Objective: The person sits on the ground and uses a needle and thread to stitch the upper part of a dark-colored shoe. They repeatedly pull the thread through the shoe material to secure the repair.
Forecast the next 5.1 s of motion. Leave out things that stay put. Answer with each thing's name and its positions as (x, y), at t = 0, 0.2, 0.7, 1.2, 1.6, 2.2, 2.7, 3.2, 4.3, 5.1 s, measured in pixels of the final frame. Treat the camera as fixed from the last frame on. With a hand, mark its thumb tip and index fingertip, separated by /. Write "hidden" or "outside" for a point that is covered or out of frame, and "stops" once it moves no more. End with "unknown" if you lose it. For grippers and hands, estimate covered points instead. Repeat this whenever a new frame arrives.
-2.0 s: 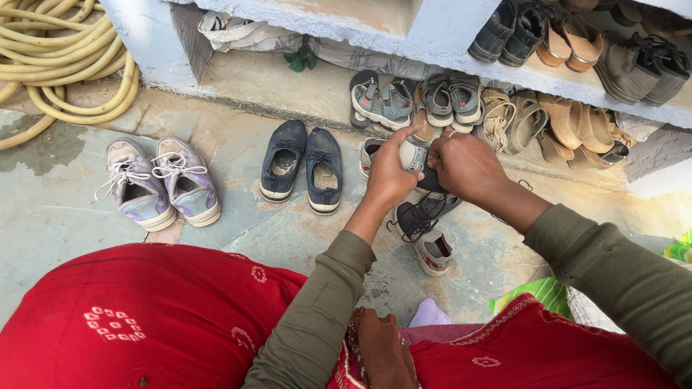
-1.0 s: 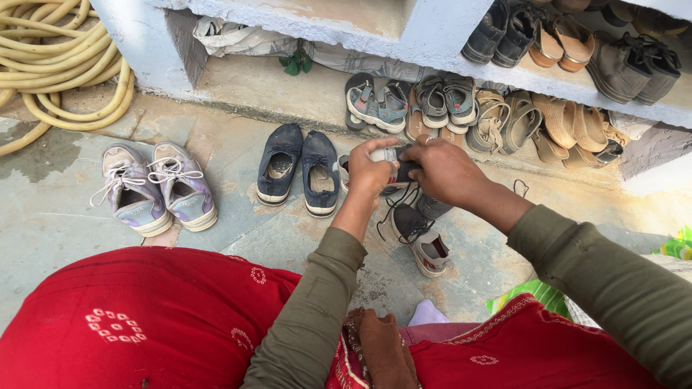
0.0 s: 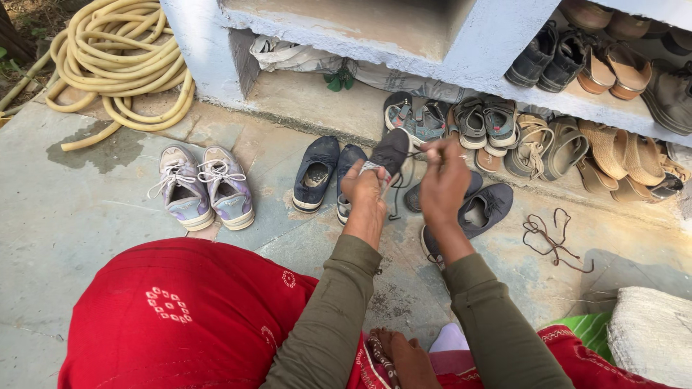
dark sneaker with grey heel and white sole: (378, 164) (366, 167) (388, 161) (377, 158) (380, 161) (389, 166) (407, 168) (413, 167) (420, 168) (417, 178)
black shoelace: (409, 168) (431, 146) (398, 180) (424, 152) (437, 146) (423, 192) (408, 209) (412, 213) (425, 181) (421, 215)
left hand: (377, 171)/(366, 159) (369, 173)/(353, 158) (385, 165)/(375, 147) (373, 166)/(363, 146) (376, 168)/(370, 148) (378, 164)/(378, 150) (400, 170)/(384, 140) (407, 168)/(390, 149) (422, 172)/(407, 147) (414, 174)/(394, 155)
right hand: (436, 148)/(435, 148) (504, 114)/(503, 115) (400, 174)/(406, 176) (436, 138)/(438, 143) (457, 124)/(456, 135) (469, 152)/(462, 146) (418, 168)/(418, 168) (423, 174)/(424, 176) (432, 176)/(433, 179) (425, 181)/(428, 183)

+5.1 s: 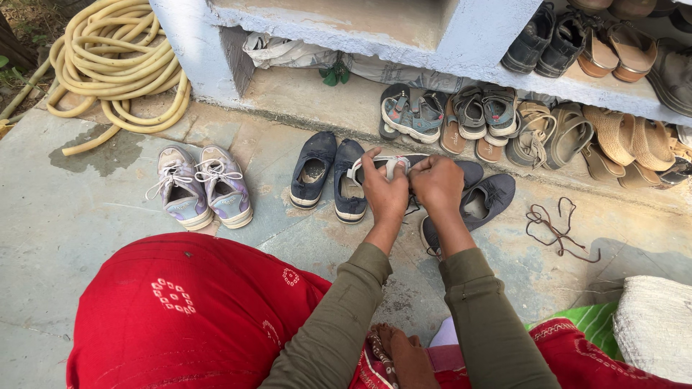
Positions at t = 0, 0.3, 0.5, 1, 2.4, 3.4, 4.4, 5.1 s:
dark sneaker with grey heel and white sole: (404, 169) (405, 169) (405, 171) (407, 169) (415, 163) (413, 153) (415, 149) (404, 152)
black shoelace: (411, 205) (411, 215) (414, 216) (401, 181) (407, 176) (403, 205) (407, 195) (397, 207)
left hand: (401, 164)/(380, 147) (401, 167)/(378, 154) (403, 165)/(389, 158) (398, 160)/(386, 154) (401, 159)/(388, 156) (411, 153)/(401, 146) (413, 154)/(406, 144) (403, 155)/(398, 148)
right hand: (414, 171)/(417, 173) (412, 175)/(416, 180) (414, 174)/(416, 177) (406, 175)/(411, 179) (413, 169)/(425, 163) (420, 163)/(431, 159) (428, 163)/(442, 158) (412, 159)/(416, 149)

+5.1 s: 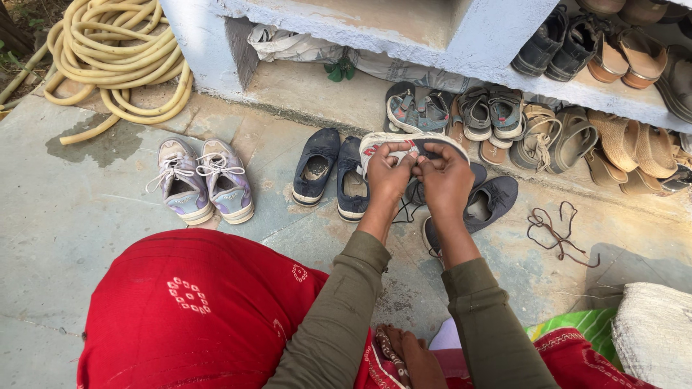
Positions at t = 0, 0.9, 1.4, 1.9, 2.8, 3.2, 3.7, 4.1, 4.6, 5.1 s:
dark sneaker with grey heel and white sole: (415, 151) (425, 179) (404, 181) (409, 189) (394, 184) (403, 181) stops
black shoelace: (407, 207) (433, 171) (435, 164) (397, 215) (429, 170) (401, 215) stops
left hand: (414, 155)/(409, 147) (418, 169)/(424, 158) (398, 166)/(402, 154) (397, 172)/(405, 170) (386, 180)/(385, 157) (395, 194)/(391, 151) (391, 191)/(392, 152) (392, 192)/(394, 152) (395, 195)/(397, 154) (398, 195)/(397, 154)
right hand: (424, 159)/(428, 149) (458, 147)/(458, 150) (471, 132)/(472, 131) (421, 157)/(424, 167) (474, 136)/(494, 127) (428, 168)/(419, 167) (420, 173)/(421, 170) (415, 184)/(416, 180) (419, 186)/(418, 181) (423, 183)/(421, 181)

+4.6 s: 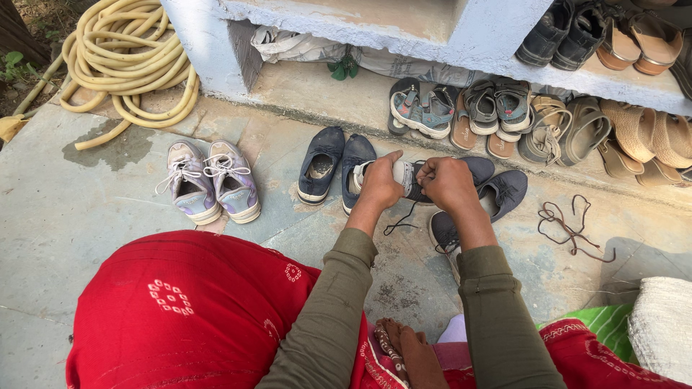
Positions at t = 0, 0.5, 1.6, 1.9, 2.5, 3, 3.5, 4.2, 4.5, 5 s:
dark sneaker with grey heel and white sole: (408, 179) (410, 178) (413, 179) (414, 178) (411, 173) (414, 177) (415, 182) (420, 189) stops
black shoelace: (405, 215) (407, 215) (409, 214) (409, 215) (408, 214) (410, 216) (410, 220) (409, 225) (419, 230) (419, 225)
left hand: (398, 192)/(399, 150) (402, 192)/(400, 150) (403, 191)/(403, 152) (407, 191)/(402, 150) (404, 186)/(400, 148) (409, 190)/(408, 152) (406, 194)/(411, 158) (407, 195)/(419, 161) (413, 193)/(418, 158) (419, 187)/(413, 157)
right hand: (422, 183)/(421, 177) (426, 179)/(425, 177) (441, 170)/(441, 170) (441, 169)/(441, 169) (432, 171)/(432, 170) (423, 180)/(425, 175) (427, 186)/(424, 182) (428, 187)/(426, 184) (430, 185)/(430, 179) (426, 181)/(428, 178)

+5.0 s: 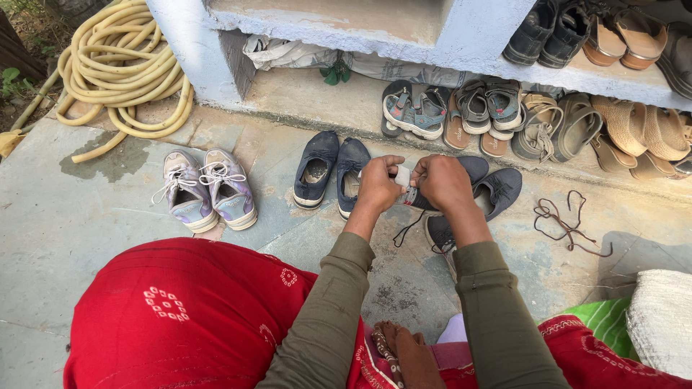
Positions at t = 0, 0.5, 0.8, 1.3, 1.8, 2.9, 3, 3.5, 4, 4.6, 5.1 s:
dark sneaker with grey heel and white sole: (411, 189) (409, 192) (408, 195) (406, 195) (391, 180) (389, 162) (390, 162) (374, 151) (381, 150) (364, 149) (374, 144)
black shoelace: (409, 227) (407, 231) (410, 231) (406, 230) (399, 213) (391, 174) (391, 175) (389, 169) (395, 171) (383, 179) (379, 179)
left hand: (407, 189)/(401, 159) (405, 192)/(400, 164) (402, 197)/(404, 166) (396, 193)/(396, 161) (382, 180)/(378, 153) (384, 168)/(383, 156) (382, 164)/(381, 153) (366, 155)/(359, 141) (369, 153)/(364, 137) (366, 164)/(345, 143) (369, 161)/(357, 131)
right hand: (414, 182)/(416, 180) (412, 188)/(414, 183) (415, 189)/(416, 185) (409, 191)/(411, 188) (400, 179)/(398, 173) (393, 176)/(396, 175) (396, 175)/(398, 173) (426, 149)/(427, 149) (434, 153)/(433, 154) (402, 159)/(405, 161) (414, 181)/(410, 179)

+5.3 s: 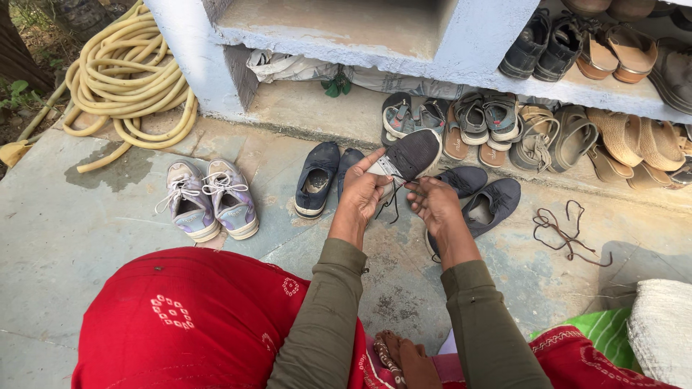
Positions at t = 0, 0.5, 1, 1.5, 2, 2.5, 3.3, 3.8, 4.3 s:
dark sneaker with grey heel and white sole: (398, 162) (409, 170) (412, 182) (402, 191) (400, 188) (396, 184) (388, 173) (386, 160) (345, 130)
black shoelace: (394, 196) (399, 206) (401, 220) (391, 222) (389, 222) (386, 219) (386, 200) (389, 194) (383, 200)
left hand: (390, 178)/(386, 149) (394, 175)/(395, 151) (391, 185)/(399, 163) (383, 192)/(394, 170) (378, 187)/(384, 169) (376, 181)/(377, 167) (370, 174)/(372, 158) (377, 169)/(380, 150) (344, 145)/(338, 122)
right hand: (420, 180)/(415, 181) (430, 184)/(429, 179) (451, 167)/(430, 172) (428, 183)/(439, 183) (416, 173)/(428, 180) (412, 175)/(425, 177) (411, 187)/(424, 186) (399, 179)/(412, 178) (395, 229)/(404, 236)

